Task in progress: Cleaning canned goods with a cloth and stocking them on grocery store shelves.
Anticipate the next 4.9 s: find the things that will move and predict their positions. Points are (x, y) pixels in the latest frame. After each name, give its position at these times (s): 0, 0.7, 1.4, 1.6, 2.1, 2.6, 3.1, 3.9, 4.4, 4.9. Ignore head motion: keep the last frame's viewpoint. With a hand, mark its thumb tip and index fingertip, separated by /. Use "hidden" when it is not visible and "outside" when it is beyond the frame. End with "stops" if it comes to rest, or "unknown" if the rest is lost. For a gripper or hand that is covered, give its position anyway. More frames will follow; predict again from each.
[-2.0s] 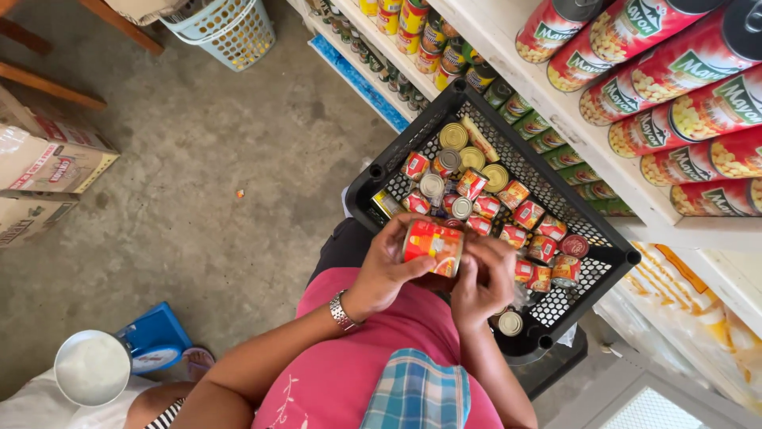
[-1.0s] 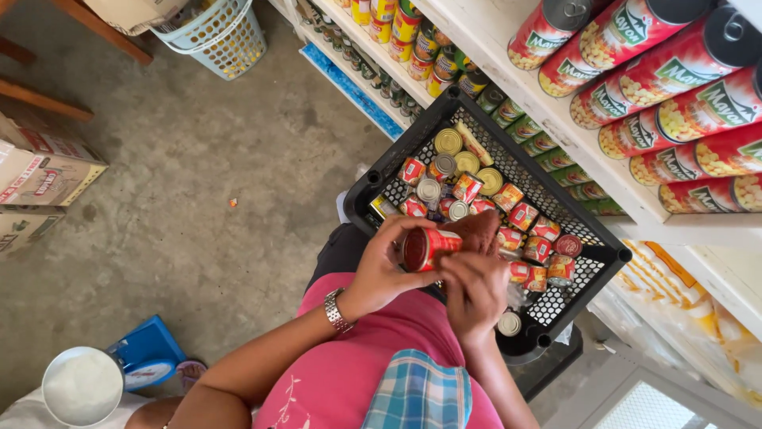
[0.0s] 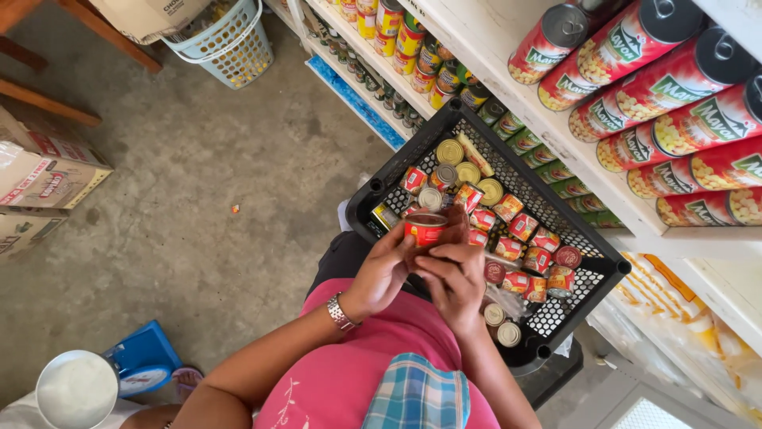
small red and yellow can: (425, 231) (420, 262) (420, 269) (414, 258) (419, 251) (416, 252) (437, 277) (432, 266) (422, 265) (433, 240)
dark brown cloth: (452, 234) (445, 249) (447, 255) (434, 249) (455, 247) (445, 251) (441, 240) (457, 239) (452, 229) (475, 233)
left hand: (416, 236)/(427, 213) (423, 258)/(435, 251) (426, 283)/(430, 243) (435, 287)/(427, 230) (427, 268)/(431, 224) (427, 272)/(427, 229) (422, 261)/(452, 263) (425, 261)/(437, 243) (426, 270)/(426, 237) (425, 261)/(442, 233)
right hand: (427, 264)/(427, 256) (435, 248)/(436, 236) (447, 267)/(455, 257) (425, 254)/(429, 246) (447, 258)/(448, 251) (426, 269)/(425, 263) (490, 273)/(479, 264) (454, 259)/(456, 252) (429, 248)/(434, 242) (423, 271)/(418, 261)

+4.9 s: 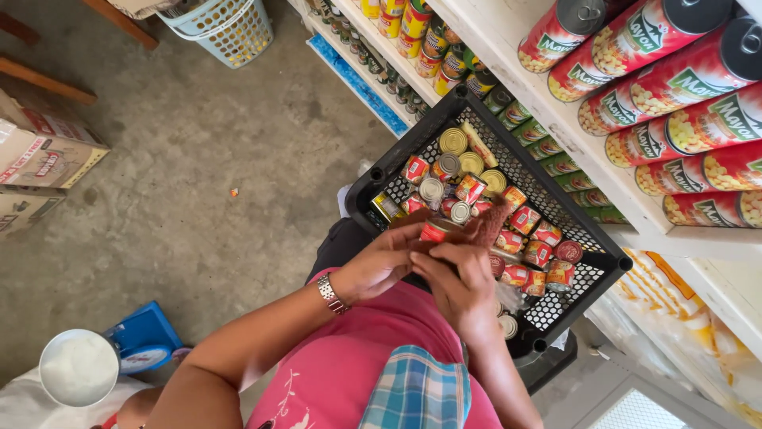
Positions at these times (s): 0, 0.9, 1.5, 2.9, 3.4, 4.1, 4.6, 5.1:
small red and yellow can: (438, 235) (417, 222) (420, 225) (426, 239) (446, 240) (615, 38) outside outside
dark brown cloth: (482, 229) (454, 212) (478, 227) (478, 210) (449, 264) (465, 235) stops
left hand: (430, 256)/(447, 228) (406, 227)/(419, 232) (435, 256)/(413, 207) (438, 258)/(430, 214) (457, 237)/(448, 210) (591, 78)/outside outside outside
right hand: (427, 266)/(423, 256) (440, 233)/(440, 228) (426, 246)/(424, 239) (444, 229)/(443, 224) (461, 243)/(476, 221) (595, 67)/(658, 19) outside outside

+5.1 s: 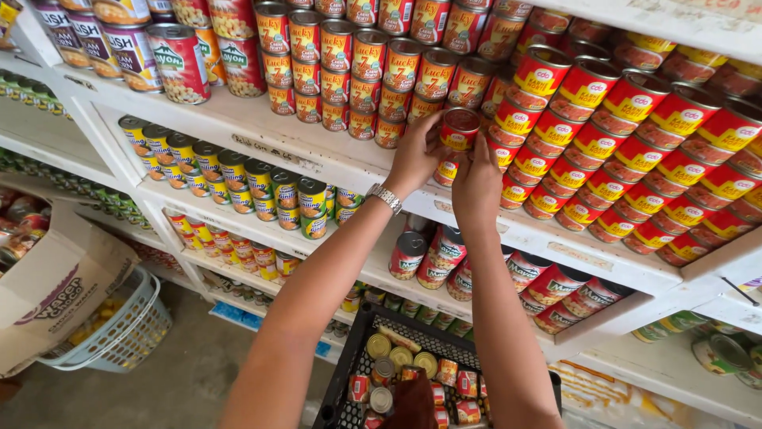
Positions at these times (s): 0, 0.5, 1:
left hand: (451, 148)/(445, 106) (462, 143)/(461, 106) (462, 142)/(459, 106)

